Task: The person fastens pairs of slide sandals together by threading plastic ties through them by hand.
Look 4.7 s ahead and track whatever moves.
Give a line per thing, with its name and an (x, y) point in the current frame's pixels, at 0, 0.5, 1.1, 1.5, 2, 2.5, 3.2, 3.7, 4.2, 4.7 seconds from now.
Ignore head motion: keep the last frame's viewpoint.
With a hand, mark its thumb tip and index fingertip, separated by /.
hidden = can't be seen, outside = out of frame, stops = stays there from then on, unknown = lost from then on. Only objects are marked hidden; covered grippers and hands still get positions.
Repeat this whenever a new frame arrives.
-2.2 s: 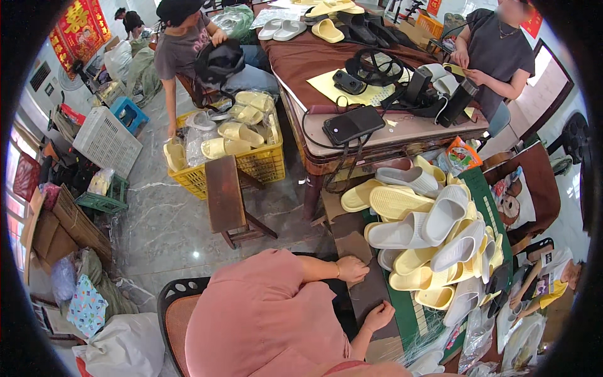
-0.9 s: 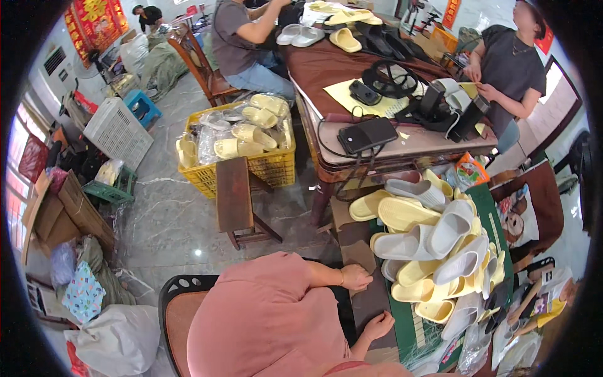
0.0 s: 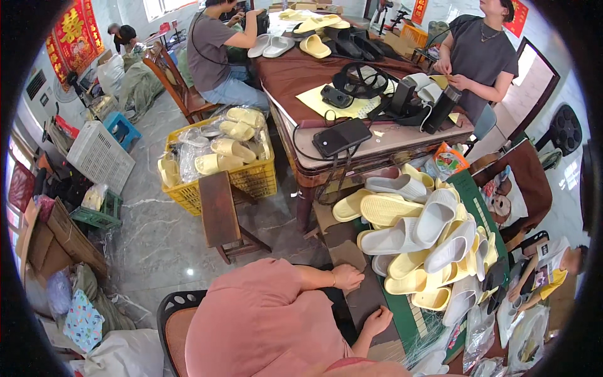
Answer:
left hand: (359, 283)/(356, 278) (353, 292)/(359, 279) (339, 293)/(358, 279) (339, 293)/(360, 280) (337, 293)/(347, 282) (311, 298)/(319, 293) (313, 294)/(320, 291) stops

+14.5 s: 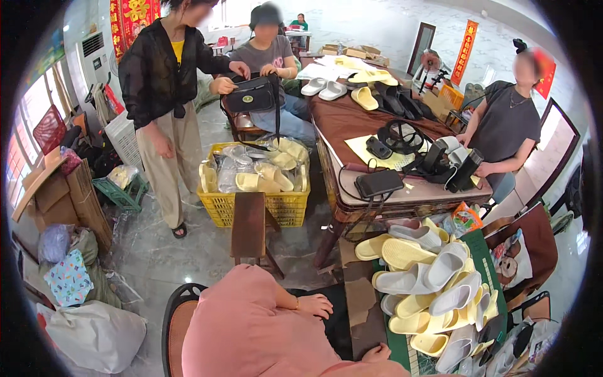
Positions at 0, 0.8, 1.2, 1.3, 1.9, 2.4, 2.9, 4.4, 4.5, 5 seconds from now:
left hand: (320, 320)/(326, 318) (320, 320)/(327, 318) (320, 319)/(326, 318) (320, 320)/(326, 318) (320, 320)/(327, 318) (320, 320)/(326, 318) (320, 320)/(327, 318) (378, 95)/(393, 103) (296, 81)/(312, 90) (290, 111)/(278, 106)

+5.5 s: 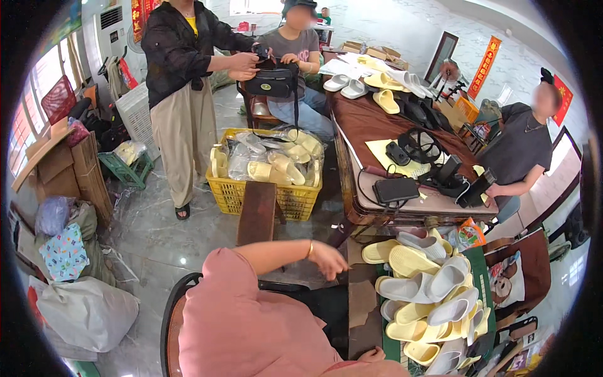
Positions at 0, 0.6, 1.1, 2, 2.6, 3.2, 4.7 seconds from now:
light gray ribbed slide sandal: hidden hidden hidden outside outside outside (374, 332)
light gray ribbed slide sandal: hidden hidden hidden outside outside outside (374, 361)
left hand: (340, 272)/(346, 271) (330, 308)/(325, 316) (330, 307)/(325, 315) (350, 330)/(352, 328) (326, 337)/(327, 334) (327, 345)/(327, 345) (369, 315)/(369, 318)
right hand: (375, 350)/(377, 348) (373, 351)/(375, 349) (373, 350)/(375, 348) (371, 349)/(373, 347) outside outside outside

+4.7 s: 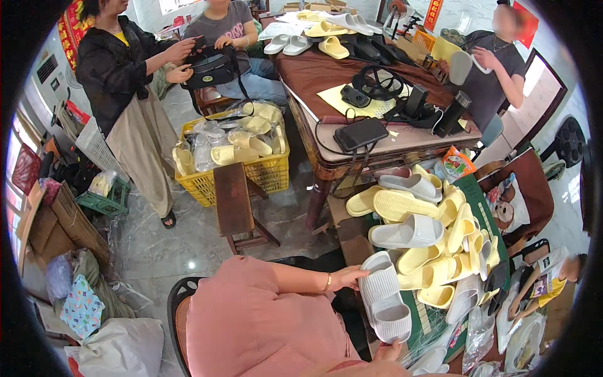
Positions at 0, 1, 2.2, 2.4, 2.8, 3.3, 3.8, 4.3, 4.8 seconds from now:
light gray ribbed slide sandal: (382, 286) (366, 252) (367, 301) (366, 300) (369, 302) (373, 294) stops
light gray ribbed slide sandal: (390, 316) (401, 333) (381, 324) (383, 322) (386, 323) (386, 323) (385, 321) (387, 316) (393, 308)
left hand: (370, 271)/(372, 272) (355, 230)/(359, 234) (358, 304)/(371, 285) (356, 299)/(369, 283) (362, 293)/(372, 275) (371, 272)/(380, 256) (410, 255)/(423, 229) (415, 247)/(430, 225) (420, 240)/(434, 218)
right hand: (399, 339)/(400, 334) (413, 355)/(411, 352) (381, 325)/(400, 329) (378, 322)/(398, 327) (370, 316)/(388, 314) (371, 315)/(388, 320) (371, 310)/(383, 315) (373, 304)/(387, 308) (381, 296)/(392, 300)

